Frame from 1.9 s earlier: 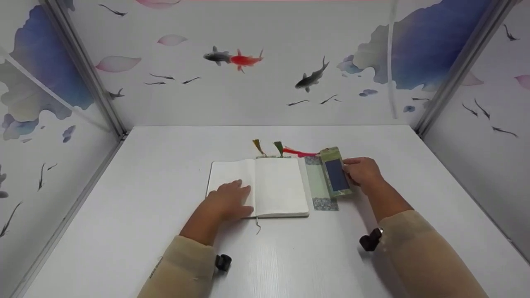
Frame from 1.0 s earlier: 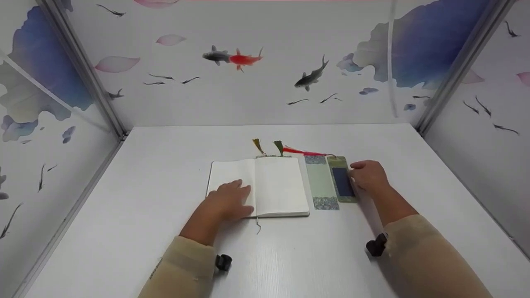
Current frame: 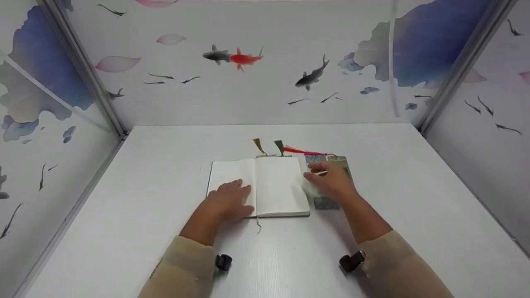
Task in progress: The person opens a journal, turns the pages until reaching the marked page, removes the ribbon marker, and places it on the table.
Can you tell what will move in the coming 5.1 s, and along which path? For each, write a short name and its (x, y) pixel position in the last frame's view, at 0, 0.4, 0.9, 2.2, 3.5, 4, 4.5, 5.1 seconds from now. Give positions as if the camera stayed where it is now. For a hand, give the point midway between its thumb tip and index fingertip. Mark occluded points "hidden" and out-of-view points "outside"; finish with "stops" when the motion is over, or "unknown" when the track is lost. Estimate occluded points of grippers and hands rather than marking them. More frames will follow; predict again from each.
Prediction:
left hand: (255, 196) (255, 196) (255, 196) (258, 195) (262, 181) (265, 175) (264, 182) (262, 185)
right hand: (310, 173) (294, 184) (292, 196) (296, 197) (291, 179) (288, 183) (289, 185) (276, 176)

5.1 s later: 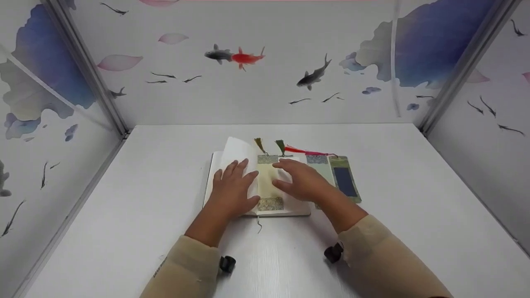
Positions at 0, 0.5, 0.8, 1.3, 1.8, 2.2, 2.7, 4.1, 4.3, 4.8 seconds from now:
cream bookmark with gold tassel: (269, 182) (268, 182) (268, 182) (275, 183) (283, 183) (293, 182) (292, 182) (356, 171) (364, 175) (367, 181)
right hand: (277, 176) (265, 184) (261, 188) (268, 190) (279, 193) (288, 191) (301, 181) (370, 166) (378, 171) (384, 176)

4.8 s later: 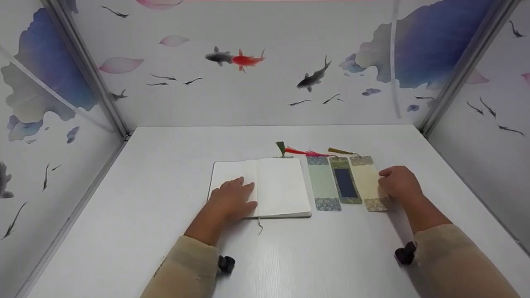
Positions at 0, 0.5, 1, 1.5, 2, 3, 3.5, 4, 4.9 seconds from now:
right hand: (385, 177) (384, 177) (360, 174) (328, 181) (303, 196) (299, 209) (301, 207) (299, 198) (301, 181)

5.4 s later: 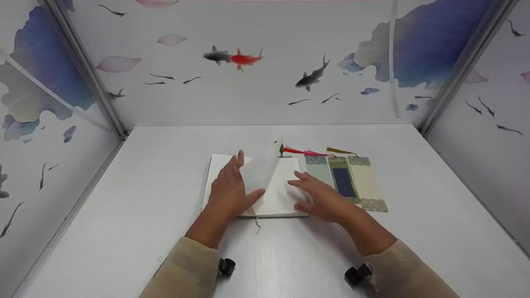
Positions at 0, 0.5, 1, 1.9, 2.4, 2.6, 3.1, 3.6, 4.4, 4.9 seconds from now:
left hand: (257, 172) (250, 167) (250, 171) (260, 187) (257, 187) (257, 188) (255, 191) unknown

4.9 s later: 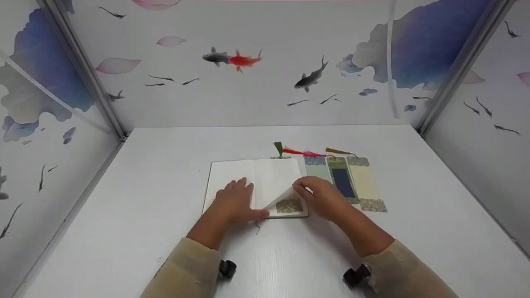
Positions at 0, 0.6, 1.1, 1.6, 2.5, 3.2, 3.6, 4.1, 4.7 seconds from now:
yellow bookmark with green tassel: (289, 202) (289, 202) (289, 202) (289, 202) (289, 202) (289, 202) (278, 185) (281, 184) (289, 185)
right hand: (297, 190) (296, 183) (294, 194) (294, 201) unknown

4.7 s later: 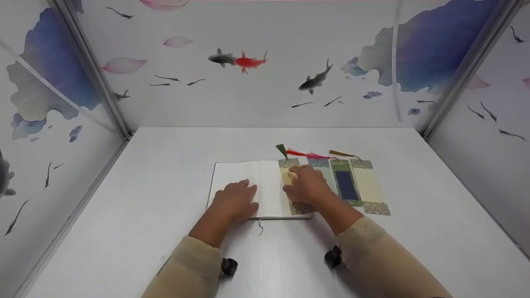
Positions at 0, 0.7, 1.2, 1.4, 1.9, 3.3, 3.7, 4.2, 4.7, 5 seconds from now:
yellow bookmark with green tassel: (295, 185) (301, 183) (345, 170) (357, 171) (382, 177) (393, 186) stops
right hand: (290, 180) (313, 170) (357, 160) (369, 161) (394, 167) (391, 168) (363, 167) (327, 173) (301, 177) (291, 189)

